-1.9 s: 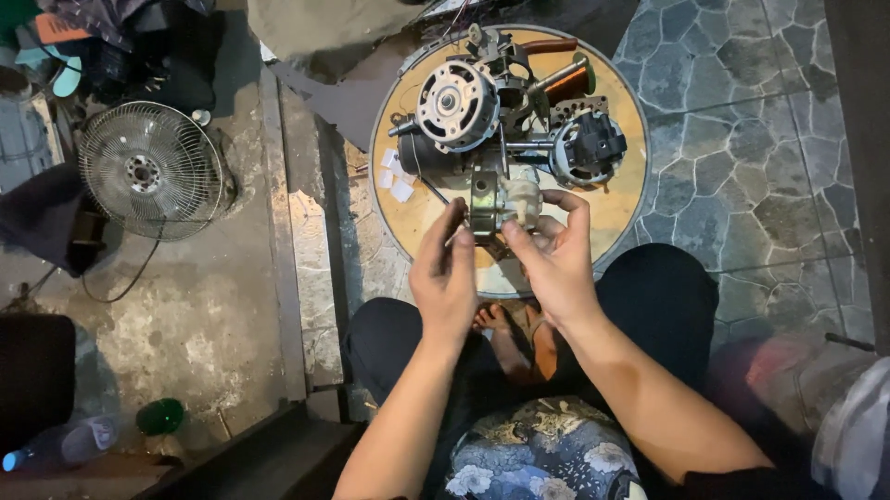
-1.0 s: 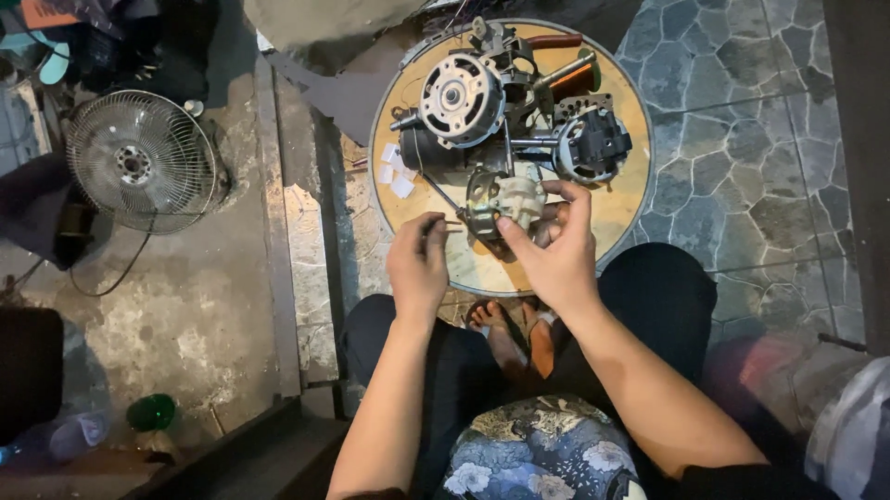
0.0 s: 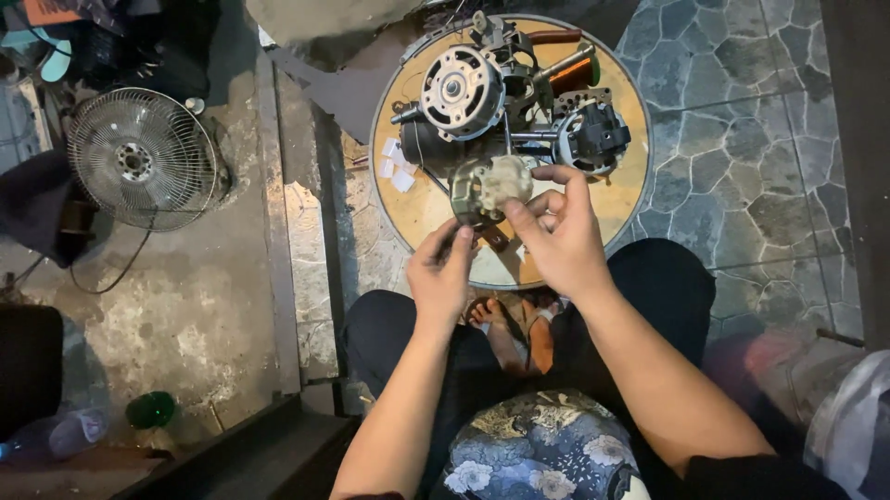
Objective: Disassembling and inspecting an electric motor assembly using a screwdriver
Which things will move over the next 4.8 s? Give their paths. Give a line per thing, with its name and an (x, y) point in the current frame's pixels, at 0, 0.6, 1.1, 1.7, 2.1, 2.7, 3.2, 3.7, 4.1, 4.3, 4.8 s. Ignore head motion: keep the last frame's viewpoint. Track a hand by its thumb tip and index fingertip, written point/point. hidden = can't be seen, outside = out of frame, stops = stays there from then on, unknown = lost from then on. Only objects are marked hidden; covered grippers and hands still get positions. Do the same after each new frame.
metal motor end cover with white plastic gearbox: (488, 187) (473, 192) (466, 199) (466, 208) (457, 214) (464, 234) (475, 236) (491, 248) stops
left hand: (466, 232)/(461, 222) (456, 229)/(456, 222) (445, 236)/(442, 229) (461, 255)/(450, 239) (468, 259)/(456, 245) (487, 288)/(465, 277) (494, 295)/(475, 283) (490, 290)/(476, 277) (476, 266)/(467, 263) (498, 279)/(472, 262) (475, 263)/(465, 250)
right hand: (513, 202)/(538, 177) (512, 220)/(510, 206) (568, 233)/(542, 217) (519, 265)/(525, 256) (514, 278)/(520, 264) (518, 273)/(527, 261) (512, 271)/(514, 269) (517, 272)/(509, 278) (506, 270)/(498, 269) (513, 262)/(508, 264) (500, 273)/(490, 270)

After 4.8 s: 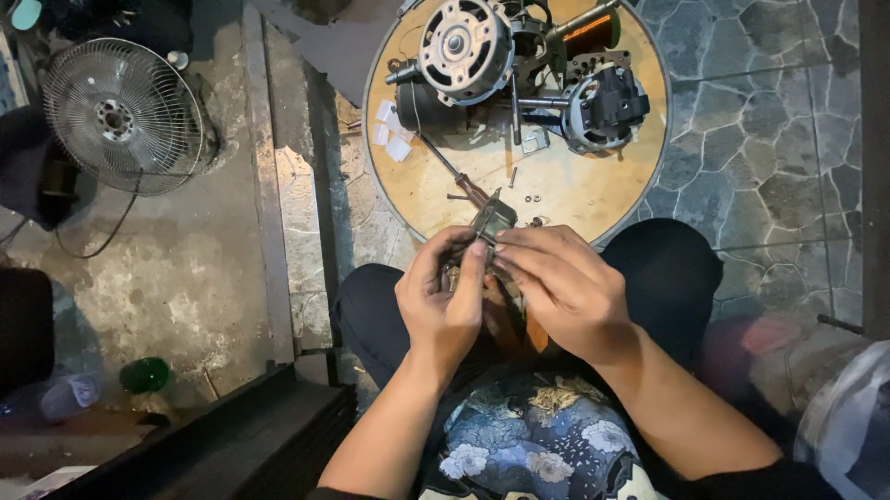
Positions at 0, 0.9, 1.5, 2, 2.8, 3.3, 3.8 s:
right hand: (503, 256)/(493, 254) (501, 250)/(501, 252) (505, 245)/(511, 241) (507, 248)/(512, 238) (496, 243)/(503, 234) stops

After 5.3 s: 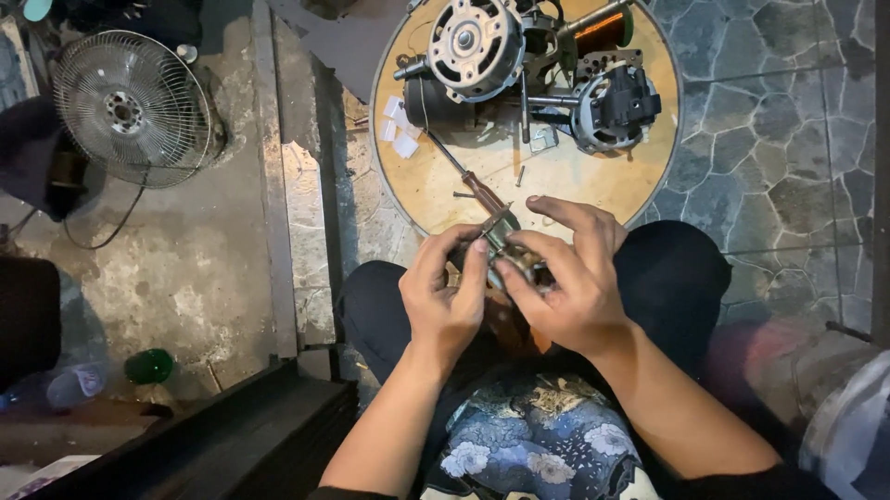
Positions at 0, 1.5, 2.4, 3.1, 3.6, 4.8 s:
metal motor end cover with white plastic gearbox: (503, 246) (503, 250) (501, 251) (506, 252) (496, 270) (495, 273)
small metal screw: (494, 244) (489, 244) (487, 251) (495, 247) hidden (492, 263)
left hand: (476, 240)/(475, 227) (473, 238)/(472, 223) (471, 240)/(470, 225) (475, 245)/(474, 229) (484, 262)/(485, 249) (473, 256)/(483, 247)
right hand: (499, 256)/(509, 242) (506, 281)/(502, 253) (498, 295)/(495, 258) (516, 285)/(514, 257) (504, 272)/(498, 245) (517, 255)/(499, 246)

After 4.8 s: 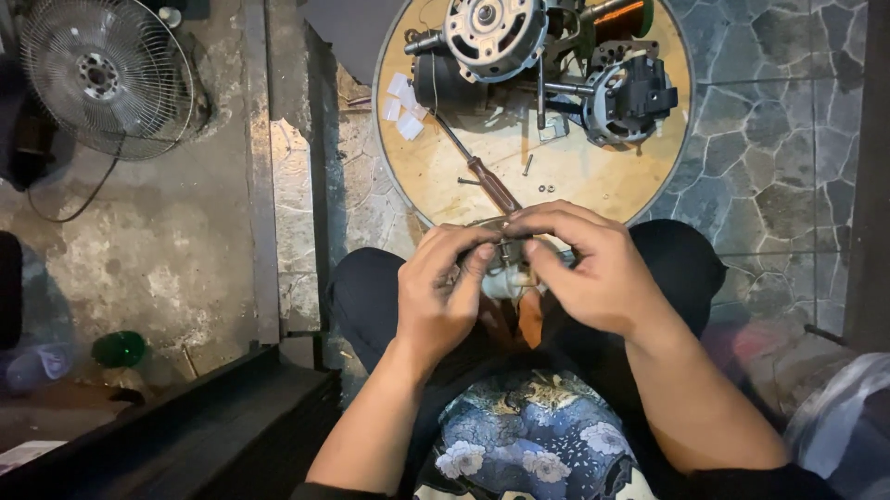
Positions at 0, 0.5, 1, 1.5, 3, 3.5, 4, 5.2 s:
metal motor end cover with white plastic gearbox: (508, 261) (511, 261) (507, 261) (503, 258) (506, 259) (508, 255) (510, 218) (451, 213)
small metal screw: (505, 251) (509, 251) hidden hidden hidden (507, 247) (499, 220) hidden
left hand: (486, 243)/(497, 234) (493, 242)/(501, 235) (490, 244)/(500, 236) (488, 242)/(498, 233) (493, 242)/(503, 233) (492, 237)/(500, 231) (488, 233)/(485, 217) (421, 247)/(421, 238)
right hand: (530, 244)/(513, 233) (538, 242)/(515, 234) (519, 255)/(512, 233) (516, 251)/(508, 232) (518, 248)/(512, 231) (525, 237)/(515, 226) (510, 226)/(514, 214) (466, 239)/(453, 226)

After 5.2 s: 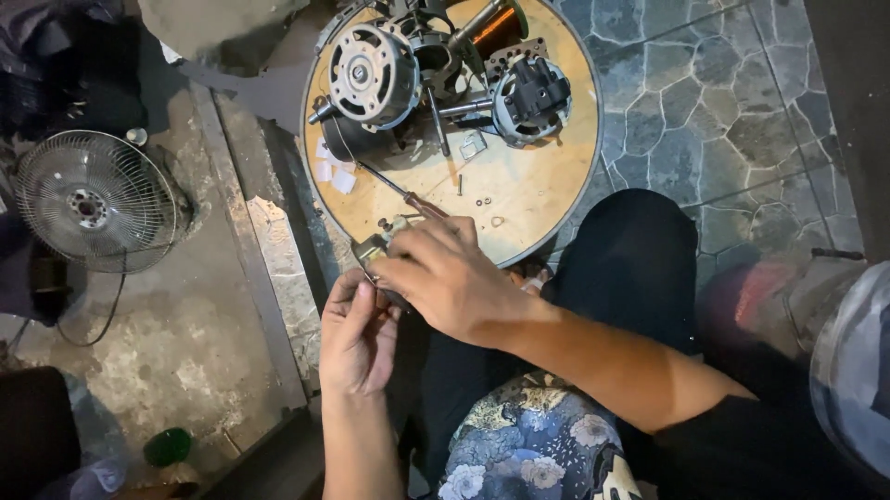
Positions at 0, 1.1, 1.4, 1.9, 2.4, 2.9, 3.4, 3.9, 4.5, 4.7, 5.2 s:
metal motor end cover with white plastic gearbox: (378, 253) (375, 260) (371, 256) (386, 256) (390, 272) (386, 273) (388, 272) (385, 251) (356, 256) (341, 245) (409, 275)
small metal screw: (459, 183) (459, 183) (459, 183) (459, 183) (459, 183) (459, 183) (459, 183) (459, 183) (468, 181) (472, 181) (438, 232)
small metal screw: hidden (367, 275) (370, 272) (383, 277) (381, 281) (379, 286) (385, 280) hidden hidden hidden hidden
left hand: (367, 290)/(366, 281) (361, 286)/(358, 279) (366, 276)/(364, 274) (369, 278)/(371, 277) (372, 281)/(375, 278) (381, 286)/(378, 282) (382, 282)/(379, 278) (369, 275)/(362, 257) (324, 285)/(329, 266) (319, 279)/(319, 255) (379, 273)/(363, 261)
right hand: (386, 277)/(372, 269) (373, 276)/(360, 265) (379, 268)/(371, 261) (392, 278)/(377, 268) (384, 285)/(378, 273) (377, 290)/(369, 280) (383, 282)/(378, 270) (388, 272)/(373, 266) (456, 183)/(455, 179) (473, 186)/(463, 169) (438, 237)/(438, 211)

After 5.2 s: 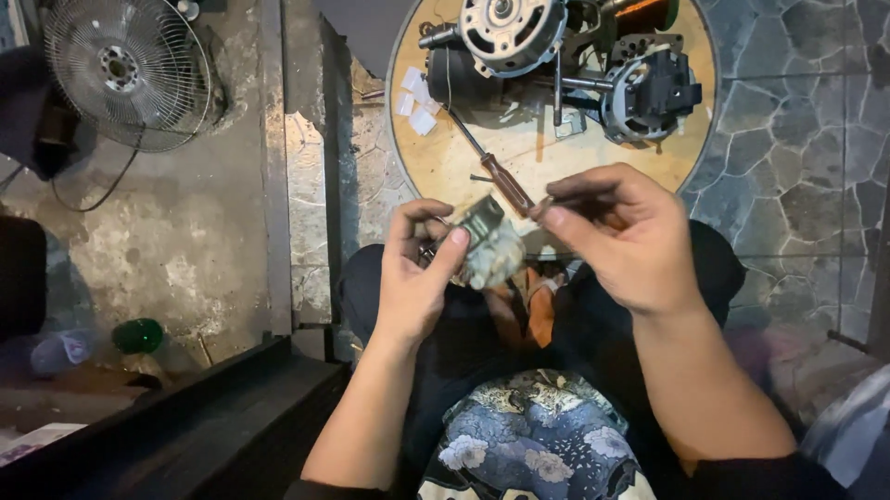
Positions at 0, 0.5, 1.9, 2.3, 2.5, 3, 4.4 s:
metal motor end cover with white plastic gearbox: (487, 242) (505, 267) (505, 252) (423, 210) (427, 213) (433, 215) (490, 217)
small metal screw: (541, 207) (501, 206) (479, 217) (393, 205) (399, 209) (406, 212) (483, 228)
small metal nut: (567, 188) (567, 188) (567, 188) (567, 188) (567, 188) (565, 185) (496, 230)
left hand: (458, 231)/(442, 213) (482, 238)/(481, 239) (473, 224)/(469, 206) (379, 214)/(378, 207) (381, 217)/(378, 212) (389, 225)/(384, 219) (465, 244)/(459, 237)
right hand: (547, 213)/(555, 186) (501, 207)/(504, 179) (493, 214)/(482, 198) (588, 178)/(588, 165) (568, 189)/(568, 176) (576, 196)/(570, 182) (500, 238)/(497, 223)

